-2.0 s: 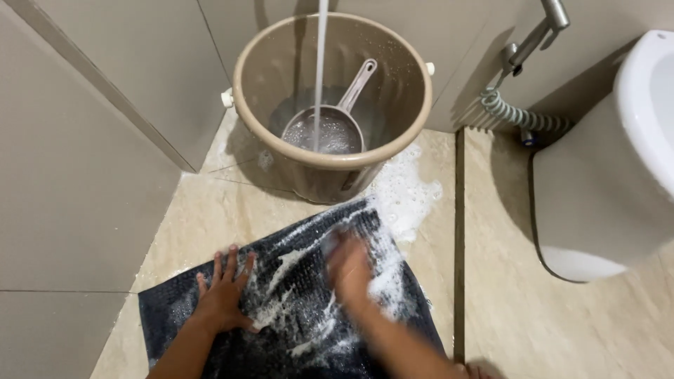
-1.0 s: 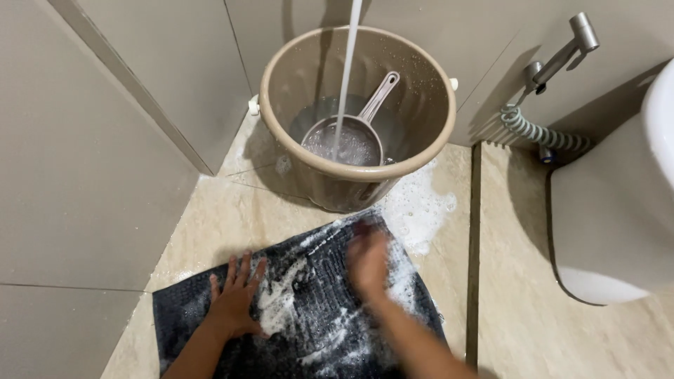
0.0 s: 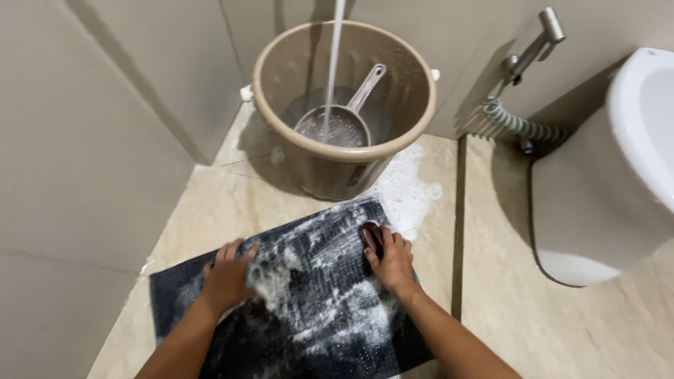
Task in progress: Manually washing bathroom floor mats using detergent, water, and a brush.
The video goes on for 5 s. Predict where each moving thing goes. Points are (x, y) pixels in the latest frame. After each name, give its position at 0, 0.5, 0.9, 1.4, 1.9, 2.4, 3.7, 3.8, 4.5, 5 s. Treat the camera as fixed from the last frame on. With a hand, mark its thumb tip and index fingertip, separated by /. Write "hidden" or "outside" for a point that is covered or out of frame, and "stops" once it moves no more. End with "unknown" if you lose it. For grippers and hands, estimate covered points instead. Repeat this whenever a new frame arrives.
dark grey bath mat: (295, 300) (315, 308) (328, 309) (318, 307) stops
maroon scrub brush: (372, 240) (413, 247) (425, 226) (338, 237) (363, 230) (338, 244) (234, 237) (263, 234) (351, 218) (352, 244)
left hand: (257, 304)/(255, 245) (269, 284)/(262, 243) (255, 284)/(242, 258) (229, 281)/(194, 263) (276, 244)/(276, 238) (343, 244)/(332, 241) (245, 228)/(230, 236) (264, 227)/(260, 235) (259, 301)/(253, 303) (200, 301)/(185, 300)
right hand: (368, 250)/(381, 226) (404, 255)/(416, 230) (412, 229)/(430, 215) (335, 247)/(341, 225) (357, 238)/(376, 223) (380, 259)/(394, 230) (375, 253)/(387, 223) (368, 252)/(382, 223) (355, 239)/(358, 212) (361, 264)/(358, 231)

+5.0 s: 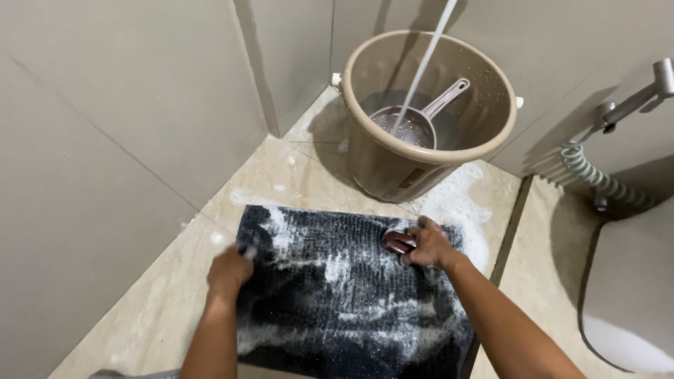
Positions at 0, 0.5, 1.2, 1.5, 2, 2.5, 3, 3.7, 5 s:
dark grey bath mat: (350, 293) (335, 286) (321, 288) (321, 289) (305, 291) (295, 235) (357, 303) (341, 306) (352, 273)
maroon scrub brush: (399, 242) (406, 253) (360, 260) (342, 226) (342, 195) (422, 189) (468, 292) (413, 233) (414, 230)
left hand: (254, 250)/(241, 246) (237, 206)/(239, 189) (286, 229)/(276, 213) (324, 337)/(303, 336) (257, 289)/(249, 281) (196, 221)/(189, 216) outside/(301, 366) (253, 252)/(245, 239) (289, 291)/(300, 225)
right hand: (403, 263)/(407, 232) (408, 272)/(407, 248) (356, 276)/(364, 271) (341, 241)/(336, 225) (333, 202)/(344, 204) (411, 199)/(420, 172) (456, 292)/(460, 292) (400, 241)/(421, 236) (412, 230)/(414, 225)

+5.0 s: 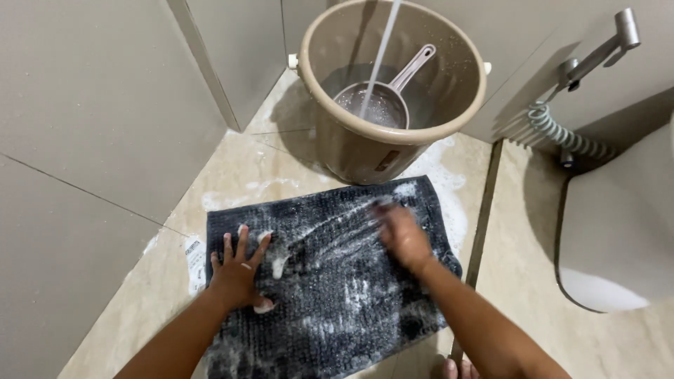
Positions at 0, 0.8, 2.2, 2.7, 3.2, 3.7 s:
maroon scrub brush: (388, 218) (282, 297) (251, 296) (217, 311) (231, 257) (224, 222)
left hand: (269, 307)/(268, 235) (259, 321)/(272, 241) (227, 328)/(188, 266) (239, 327)/(232, 320) (234, 337)/(210, 342) (221, 325)/(209, 278)
right hand: (386, 219)/(386, 213) (304, 294)/(288, 278) (255, 312)/(252, 284) (220, 322)/(202, 306) (228, 245)/(228, 256) (220, 232)/(226, 213)

